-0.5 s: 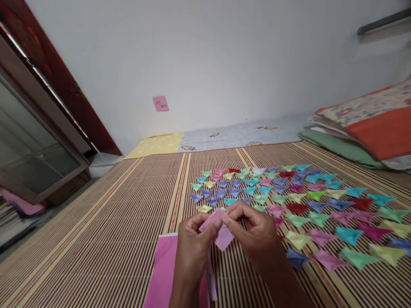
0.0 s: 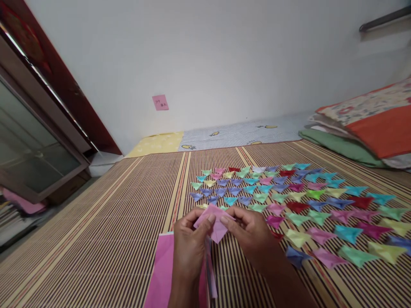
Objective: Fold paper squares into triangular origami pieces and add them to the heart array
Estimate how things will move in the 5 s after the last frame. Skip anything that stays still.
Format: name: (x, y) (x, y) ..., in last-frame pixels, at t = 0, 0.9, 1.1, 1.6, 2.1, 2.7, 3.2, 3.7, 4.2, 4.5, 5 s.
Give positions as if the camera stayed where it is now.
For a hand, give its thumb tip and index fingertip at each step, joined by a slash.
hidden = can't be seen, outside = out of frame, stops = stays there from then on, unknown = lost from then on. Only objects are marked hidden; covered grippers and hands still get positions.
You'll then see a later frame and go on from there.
folded pink paper square: (215, 222) (222, 222) (221, 223) (220, 222) (223, 226) (225, 239) (224, 242) (224, 242) (204, 214) (213, 217) (211, 214)
left hand: (215, 214)/(214, 220) (208, 221)/(206, 214) (207, 220)/(204, 216) (206, 218)/(200, 211) (209, 221)/(207, 231) (218, 227)/(210, 241) (226, 228)/(215, 244) (228, 236)/(224, 243) (205, 211)/(201, 207) (216, 221)/(211, 210) (215, 218)/(210, 218)
right hand: (221, 215)/(225, 230) (223, 215)/(222, 220) (223, 216)/(221, 221) (221, 216)/(220, 221) (223, 220)/(226, 228) (220, 218)/(223, 229) (218, 216)/(225, 232) (218, 221)/(224, 233) (212, 222)/(212, 211) (219, 212)/(223, 221) (218, 217)/(221, 227)

